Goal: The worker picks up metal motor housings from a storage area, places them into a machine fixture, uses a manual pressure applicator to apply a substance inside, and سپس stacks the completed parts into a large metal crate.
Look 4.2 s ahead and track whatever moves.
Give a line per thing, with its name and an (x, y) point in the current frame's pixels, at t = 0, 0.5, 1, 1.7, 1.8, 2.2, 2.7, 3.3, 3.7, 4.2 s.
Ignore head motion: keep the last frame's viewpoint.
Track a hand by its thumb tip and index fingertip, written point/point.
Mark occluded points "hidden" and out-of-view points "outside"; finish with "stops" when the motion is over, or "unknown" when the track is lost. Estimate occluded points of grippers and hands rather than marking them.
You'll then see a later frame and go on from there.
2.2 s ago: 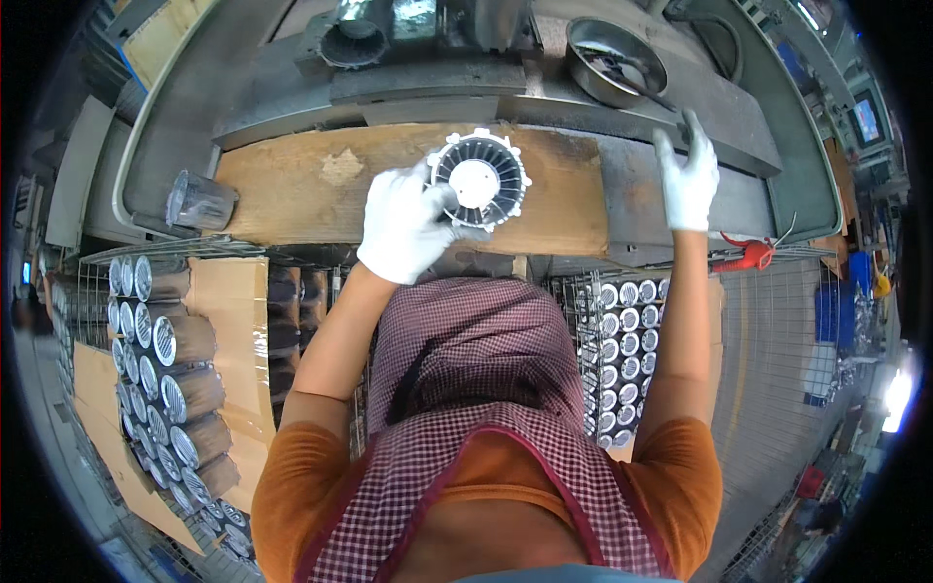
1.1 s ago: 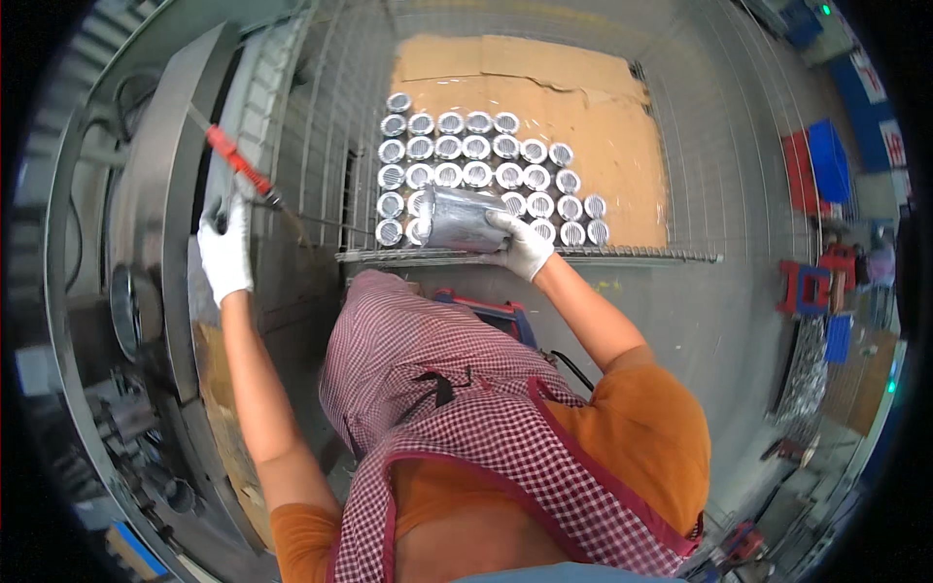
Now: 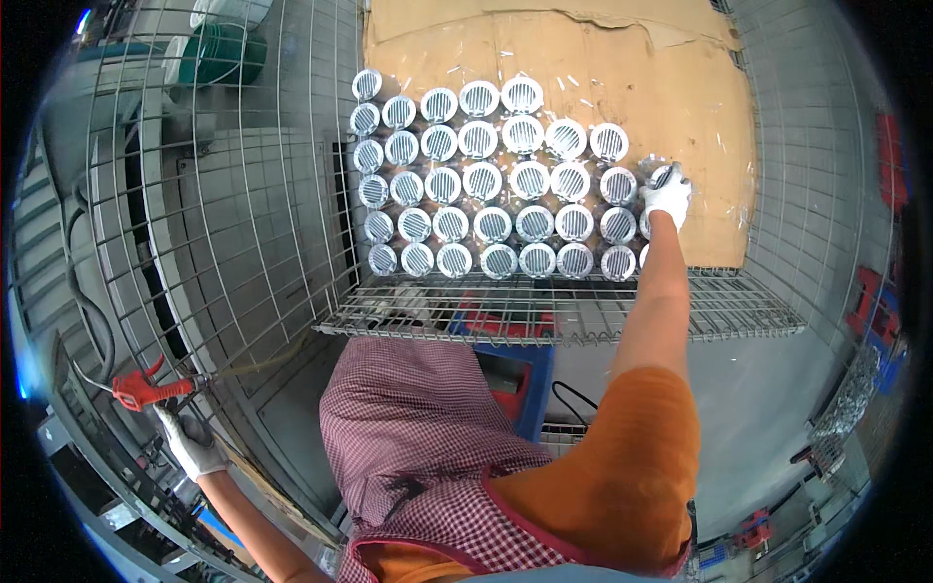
finned metal motor housing: (663, 179) (630, 258) stops
finned metal motor housing: (335, 557) (335, 557) (335, 557) (335, 557) (327, 552) (278, 522) (285, 529) stops
finned metal motor housing: outside outside outside outside outside outside outside outside outside (315, 567)
left hand: (159, 407)/(166, 397) (174, 405)/(183, 396) (203, 353)/(194, 337) (292, 553)/(297, 558) (310, 553)/(315, 557) (279, 522)/(282, 520) (385, 554)/(384, 554) (359, 573)/(362, 579) (359, 576)/(373, 577) (303, 558)/(311, 557)
right hand: (649, 184)/(673, 167) (549, 178)/(563, 160) (192, 433)/(152, 419) (161, 331)/(158, 303) (159, 322)/(157, 291) (151, 318)/(150, 283) (150, 309)/(149, 274) (154, 310)/(152, 276) (157, 324)/(155, 288) (155, 335)/(154, 297)

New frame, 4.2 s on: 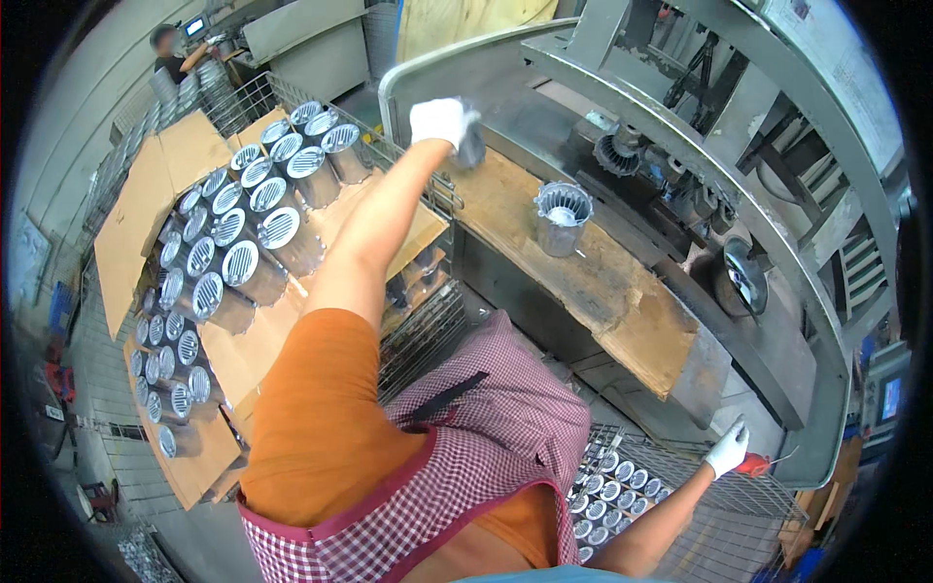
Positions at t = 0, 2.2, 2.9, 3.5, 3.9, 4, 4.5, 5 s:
left hand: (478, 117)/(461, 116) (506, 178)/(494, 160) (506, 176)/(490, 162) (503, 184)/(491, 169) (502, 188)/(490, 170) (504, 192)/(491, 175) (520, 198)/(514, 182) (507, 200)/(503, 180)
right hand: (743, 418)/(744, 425) (740, 402)/(728, 409) (740, 401)/(729, 408) (734, 410)/(732, 413) (738, 413)/(734, 417) (737, 414)/(733, 419) (739, 424)/(738, 429) (739, 419)/(740, 424)

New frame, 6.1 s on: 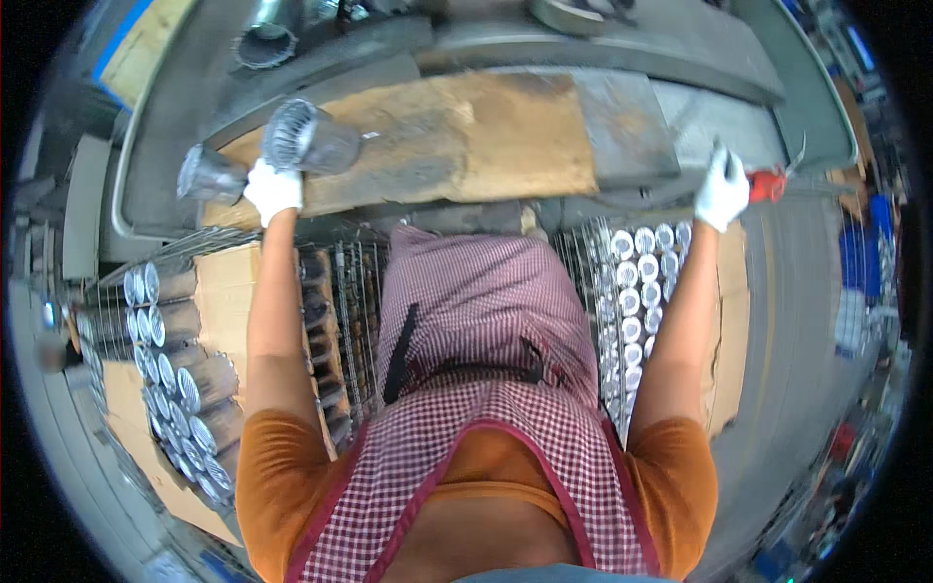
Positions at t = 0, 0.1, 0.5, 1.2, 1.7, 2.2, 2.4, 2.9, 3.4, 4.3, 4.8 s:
finned metal motor housing: (311, 140) (311, 140) (311, 140) (311, 140) (311, 140) (311, 140) (311, 140) (277, 120) (259, 27) (254, 45) (254, 45)
finned metal motor housing: outside outside outside (407, 112) (415, 122) (415, 122) (415, 122) (415, 122) (415, 122) (415, 122) (500, 120)
finned metal motor housing: (270, 35) (270, 35) (270, 35) (256, 30) outside outside stops
red air blow gun: (765, 185) (765, 185) (765, 185) (765, 185) (765, 185) (765, 185) (765, 185) (765, 185) (765, 185) (756, 167) (570, 180)
left hand: (287, 159)/(275, 163) (290, 159)/(279, 162) (298, 160)/(287, 155) (304, 27)/(286, 41) (328, 10)/(310, 12) outside (313, 78)/(295, 90) (235, 111)/(250, 103) (279, 20)/(273, 32) (397, 111)/(341, 82) (517, 141)/(518, 98)
right hand: (719, 147)/(720, 147) (717, 141)/(726, 138) outside (398, 127)/(404, 122) (393, 54)/(423, 34) (388, 11)/(416, 9) (383, 17)/(409, 19) (573, 61)/(585, 49) (717, 143)/(721, 142) (742, 152)/(766, 165) (551, 196)/(560, 174)

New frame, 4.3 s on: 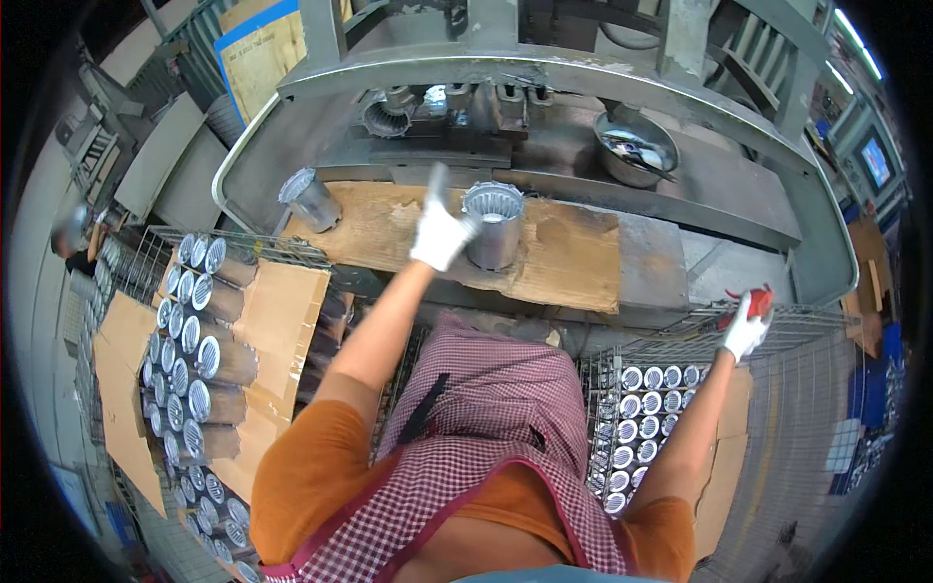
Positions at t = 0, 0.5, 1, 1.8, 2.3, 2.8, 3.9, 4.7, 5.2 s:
finned metal motor housing: (493, 223) (556, 237) (536, 237) (490, 214) (497, 216) (497, 216) (497, 216) (497, 216) (527, 229)
red air blow gun: (757, 303) (598, 299) (572, 291) (661, 268) (758, 308) stops
thin dark applicator brush: (652, 168) (652, 168) (652, 168) (652, 168) (652, 168) (652, 168) (603, 130) (625, 87) (643, 165)
left hand: (480, 209)/(444, 170) (564, 258)/(572, 224) (546, 259)/(540, 218) (514, 222)/(481, 200) (441, 191)/(420, 176) (423, 197)/(406, 184) (436, 208)/(425, 207) (426, 206)/(419, 202) (519, 270)/(502, 246)
right hand: (746, 290)/(768, 302) (579, 306)/(590, 293) (560, 301)/(586, 303) (642, 273)/(656, 273) (744, 290)/(776, 301) (707, 261)/(704, 283) (620, 154)/(627, 141) (640, 98)/(647, 96) (661, 215)/(689, 197)

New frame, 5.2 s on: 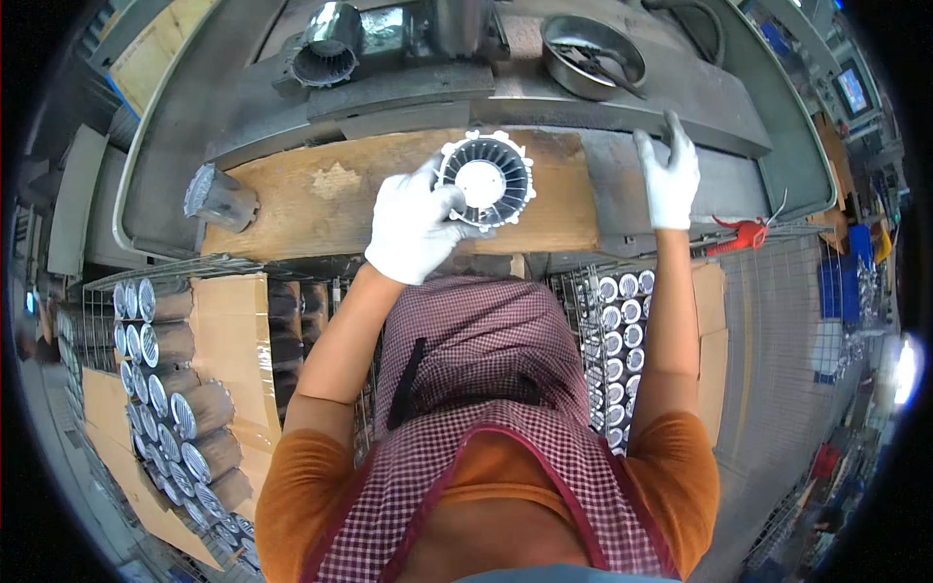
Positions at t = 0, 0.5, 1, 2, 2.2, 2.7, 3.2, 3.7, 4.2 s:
finned metal motor housing: (484, 182) (682, 275) (669, 337) (679, 301) stops
finned metal motor housing: (200, 411) (200, 411) (200, 411) (200, 411) (200, 411) (200, 411) (200, 411) (200, 411) (197, 392)
left hand: (481, 230)/(455, 205) (645, 327)/(665, 279) (681, 233)/(672, 214) (576, 209)/(571, 172) (592, 224)/(586, 180) (646, 239)/(641, 210) (672, 253)/(665, 226) (302, 241)/(295, 238) (224, 386)/(211, 376)
right hand: (637, 137)/(667, 115) (722, 311)/(682, 241) (680, 348)/(669, 341) (671, 294)/(681, 301) (666, 289)/(680, 299) (624, 305)/(638, 303) (692, 226)/(711, 212) (703, 181)/(708, 178) (704, 176)/(710, 175)

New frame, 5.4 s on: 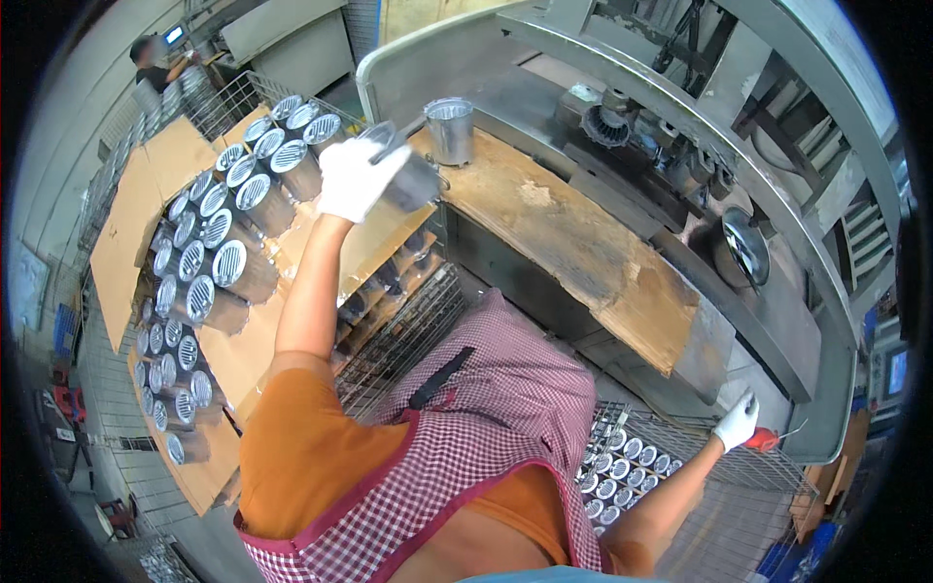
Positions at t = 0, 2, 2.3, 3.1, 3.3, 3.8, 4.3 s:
finned metal motor housing: (401, 169) (487, 158) stops
left hand: (412, 158)/(391, 157) (550, 186)/(536, 165) (551, 189)/(543, 163) (550, 198)/(540, 179) (550, 197)/(542, 178) (561, 208)/(553, 185) (562, 215)/(554, 196)
right hand: (750, 391)/(752, 397) (745, 377)/(740, 380) (743, 377)/(737, 382) (742, 382)/(737, 386) (741, 384)/(739, 385) (745, 394)/(747, 396) (748, 392)/(749, 394)

